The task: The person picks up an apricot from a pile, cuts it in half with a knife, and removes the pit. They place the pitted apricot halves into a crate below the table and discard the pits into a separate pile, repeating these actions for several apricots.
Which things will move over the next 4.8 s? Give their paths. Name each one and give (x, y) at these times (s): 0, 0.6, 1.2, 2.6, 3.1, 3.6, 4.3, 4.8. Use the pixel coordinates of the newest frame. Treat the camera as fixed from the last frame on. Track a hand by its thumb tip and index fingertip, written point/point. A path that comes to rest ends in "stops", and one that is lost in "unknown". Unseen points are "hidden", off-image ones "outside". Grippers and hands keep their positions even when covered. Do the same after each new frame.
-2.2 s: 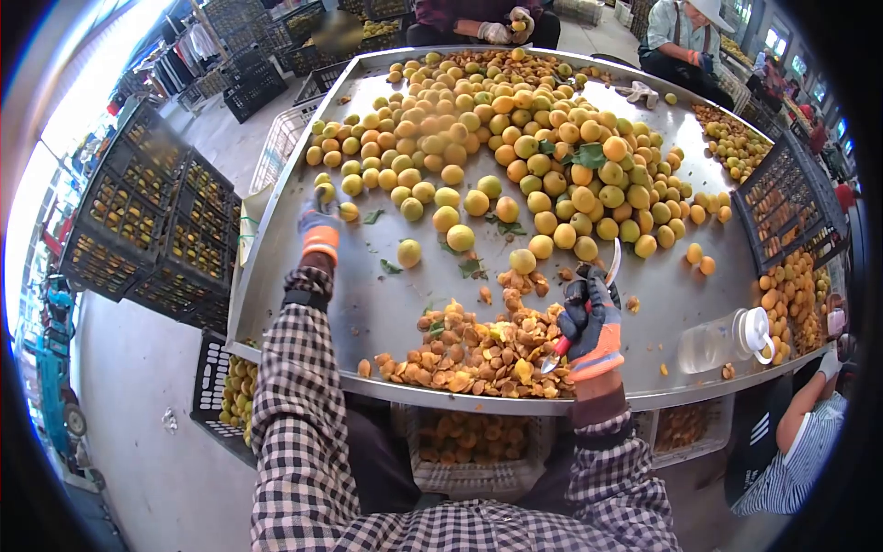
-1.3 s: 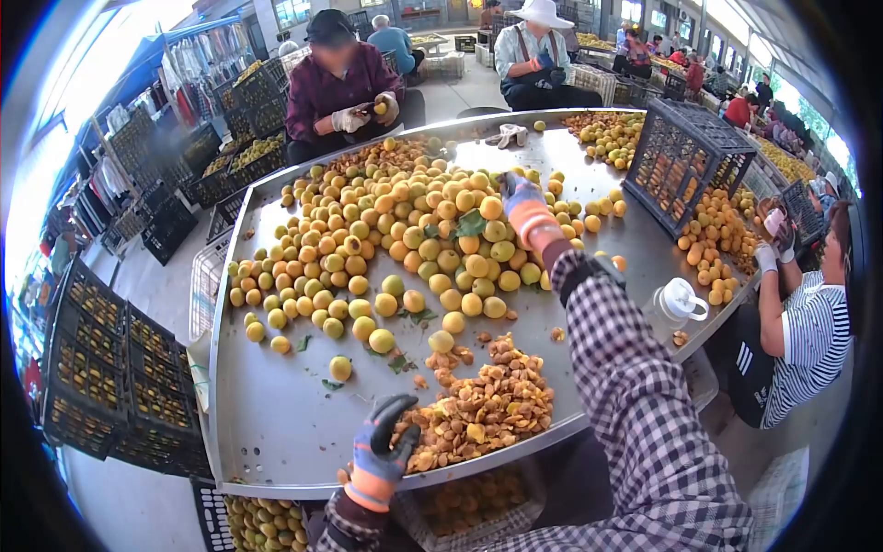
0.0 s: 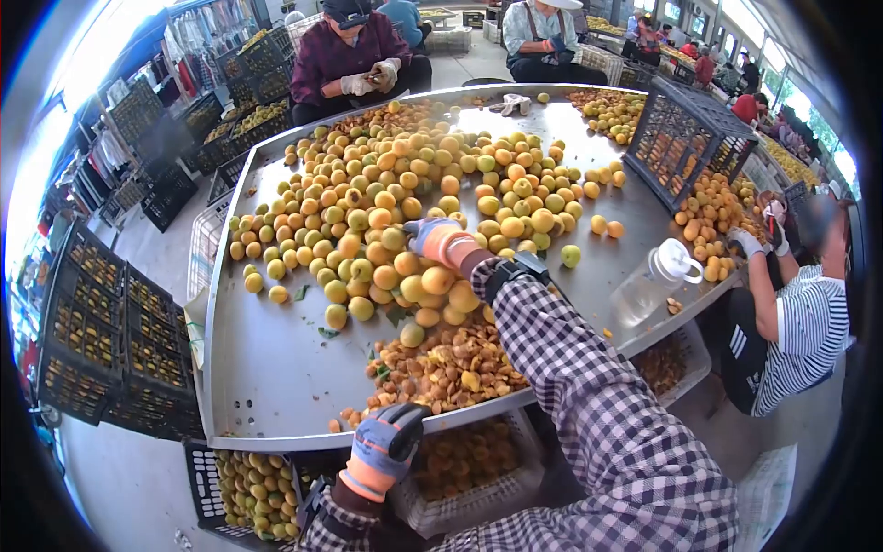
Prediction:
curved knife with scoop end: hidden hidden (495, 322) (449, 386) (442, 388) (443, 386) (443, 395) (444, 388)
yellow apricot: hidden (434, 358) (438, 346) (406, 404) (414, 413) (416, 406) (421, 404) (426, 393)
heap of whole apricots: (407, 276) (403, 309) stops
left hand: (414, 433)/(425, 413) (420, 425)/(420, 409) (444, 348)/(420, 331) (425, 411)/(409, 372) (425, 422)/(411, 375) (417, 410)/(419, 366) (436, 409)/(419, 365) (431, 394)/(423, 368)
right hand: (410, 240)/(405, 232) (501, 265)/(497, 248) (494, 330)/(490, 315) (461, 400)/(455, 383) (455, 403)/(446, 387) (452, 409)/(447, 383) (448, 421)/(446, 397) (451, 412)/(445, 395)

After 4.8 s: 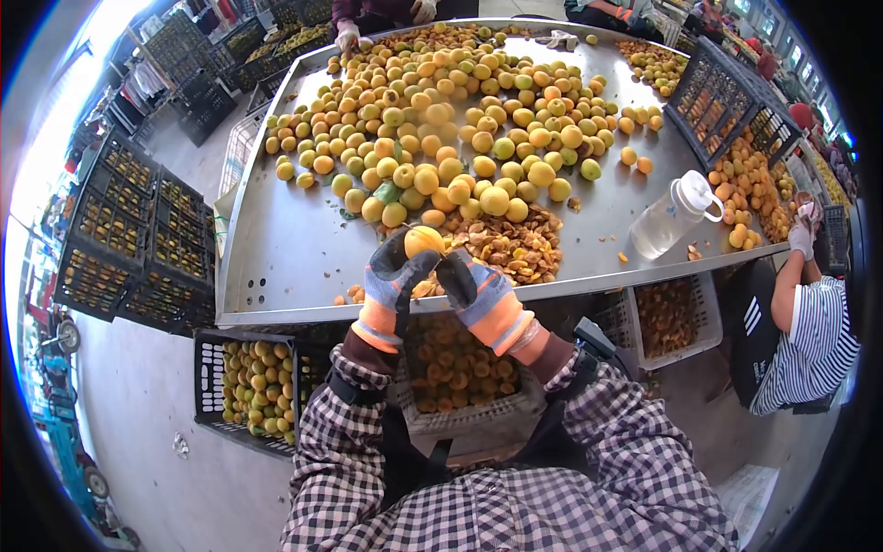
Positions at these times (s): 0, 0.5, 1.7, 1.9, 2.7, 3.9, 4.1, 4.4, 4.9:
curved knife with scoop end: (447, 258) (454, 252) (548, 212) (571, 203) (536, 201) (481, 228) (473, 227) (492, 219) (488, 217)
yellow apricot: (424, 244) (437, 243) (448, 261) (471, 275) (465, 275) (453, 249) (454, 247) (446, 264) hidden
left hand: (431, 253)/(428, 231) (415, 238)/(438, 233) (457, 272)/(465, 240) (486, 286)/(489, 257) (485, 285)/(478, 256) (449, 233)/(457, 228) (445, 229)/(455, 225) (438, 237)/(454, 241) (407, 237)/(399, 218)
right hand: (450, 285)/(447, 266) (457, 273)/(463, 239) (514, 223)/(507, 212) (546, 189)/(536, 181) (514, 192)/(502, 193) (454, 244)/(470, 238) (451, 246)/(459, 242) (487, 229)/(495, 222) (480, 224)/(489, 217)

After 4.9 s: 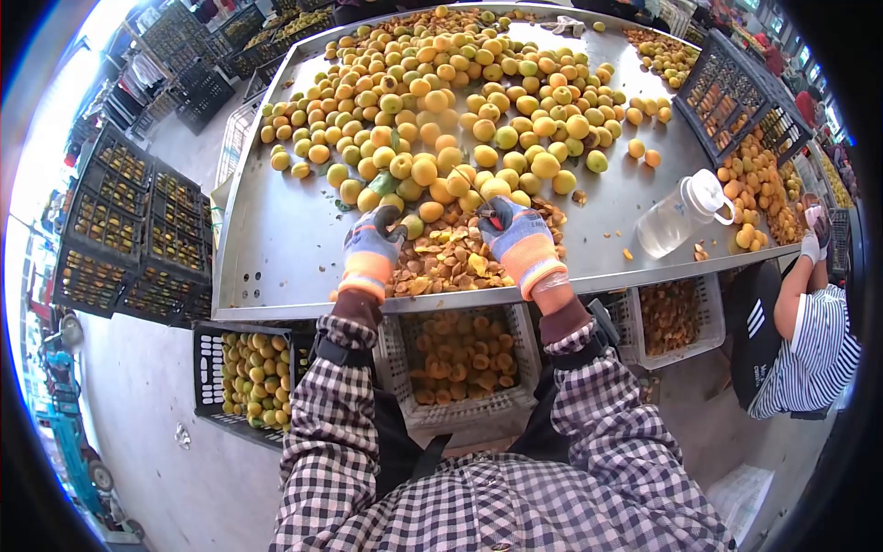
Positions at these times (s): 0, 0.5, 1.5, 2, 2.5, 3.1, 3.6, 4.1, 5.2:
curved knife with scoop end: (487, 211) (471, 203) (436, 247) (444, 242) (435, 245) (437, 233) (443, 236) (446, 231) hidden
greenish-yellow apricot: (410, 226) (414, 207) (406, 237) (414, 232) (414, 238) (426, 232) (434, 233) (435, 227) (441, 231)
left hand: (403, 230)/(395, 211) (408, 212)/(411, 196) (420, 254)/(413, 214) (416, 237)/(425, 211) (418, 244)/(432, 217) (431, 241)/(448, 225) (424, 232)/(444, 234) (434, 228)/(448, 222) (454, 241)/(453, 229)
right hand: (479, 219)/(489, 211) (470, 216)/(474, 211) (443, 271)/(434, 255) (442, 272)/(443, 245) (432, 278)/(435, 254) (437, 271)/(444, 246) (438, 268)/(448, 238) (451, 264)/(455, 246) (450, 263)/(449, 216)

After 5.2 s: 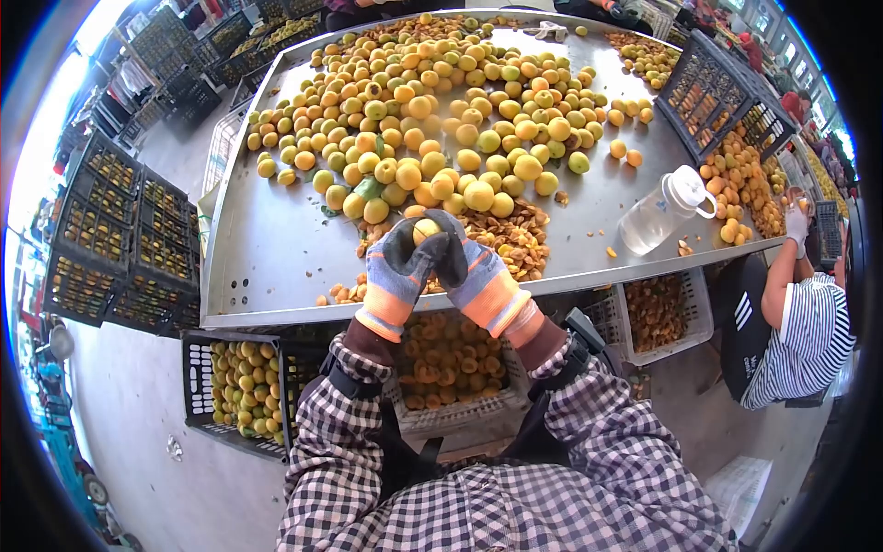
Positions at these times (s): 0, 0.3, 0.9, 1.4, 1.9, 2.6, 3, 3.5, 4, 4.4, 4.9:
curved knife with scoop end: hidden hidden hidden (563, 197) (548, 187) (522, 193) (511, 214) (503, 222) (548, 187) (539, 191) (509, 177)
greenish-yellow apricot: (426, 232) (425, 239) (403, 237) (450, 266) (464, 272) (459, 271) (462, 272) (467, 268) hidden hidden hidden
left hand: (439, 242)/(437, 231) (436, 247)/(430, 230) (401, 236)/(411, 207) (464, 278)/(468, 248) (483, 284)/(482, 257) (475, 280)/(473, 254) (473, 281)/(472, 255) (470, 274)/(469, 245) (434, 246)/(423, 242) (409, 236)/(411, 222) (414, 218)/(412, 195)
right hand: (436, 264)/(434, 218) (426, 266)/(423, 225) (461, 245)/(458, 200) (547, 179)/(525, 175) (526, 176)/(508, 169) (508, 179)/(501, 197) (499, 194)/(494, 207) (500, 194)/(497, 207) (537, 170)/(527, 181) (528, 183)/(523, 186) (498, 175)/(493, 181)

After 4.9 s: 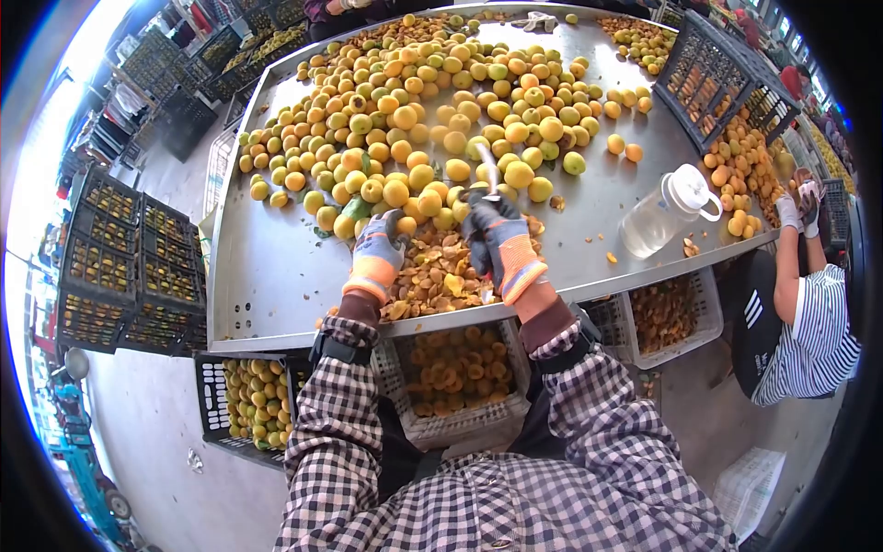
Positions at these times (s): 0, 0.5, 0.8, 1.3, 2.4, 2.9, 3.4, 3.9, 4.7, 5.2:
curved knife with scoop end: (493, 193) (441, 218) (433, 232) (417, 269) (414, 279) (411, 285) (417, 277) (422, 273) (421, 266) (416, 260)
small orange apricot: (406, 225) (401, 238) (373, 251) (366, 268) (372, 277) (376, 278) (385, 272) (399, 265) (402, 259) (414, 261)
left hand: (404, 237)/(400, 213) (417, 252)/(402, 219) (393, 263)/(373, 225) (387, 284)/(372, 247) (389, 294)/(382, 258) (390, 292)/(387, 257) (395, 288)/(398, 256) (414, 280)/(405, 238) (377, 251)/(417, 258) (420, 267)/(422, 245)
right hand: (481, 193)/(477, 198) (423, 228)/(421, 225) (428, 256)/(425, 235) (430, 289)/(422, 267) (426, 305)/(415, 282) (411, 312)/(404, 289) (407, 308)/(410, 292) (414, 298)/(418, 285) (410, 295)/(414, 279) (413, 291)/(414, 251)

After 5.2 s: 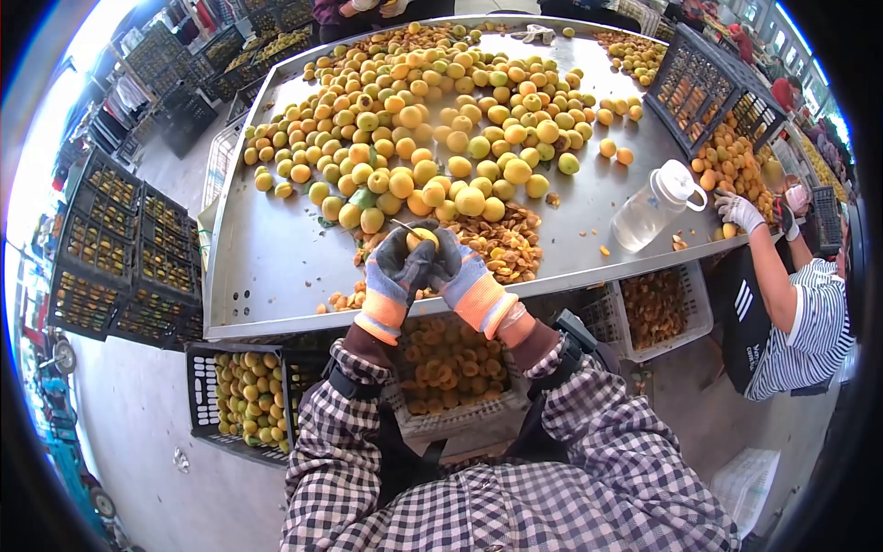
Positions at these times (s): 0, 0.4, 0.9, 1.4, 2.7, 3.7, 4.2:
curved knife with scoop end: (424, 240) (427, 242) (476, 218) (539, 189) (528, 176) (458, 208) (447, 198)
small orange apricot: (422, 240) (422, 242) (393, 242) (442, 270) (443, 258) (430, 301) hidden
left hand: (428, 244)/(430, 226) (421, 247)/(427, 225) (394, 243)/(407, 216) (454, 282)/(461, 255) (449, 245)/(451, 238) (436, 273)/(450, 278) (378, 225)/(358, 212)
right hand: (420, 269)/(422, 232) (419, 265)/(419, 235) (436, 291)/(418, 256) (526, 173)/(506, 169) (512, 166)/(502, 175) (455, 222)/(464, 211) (444, 213)/(451, 201)

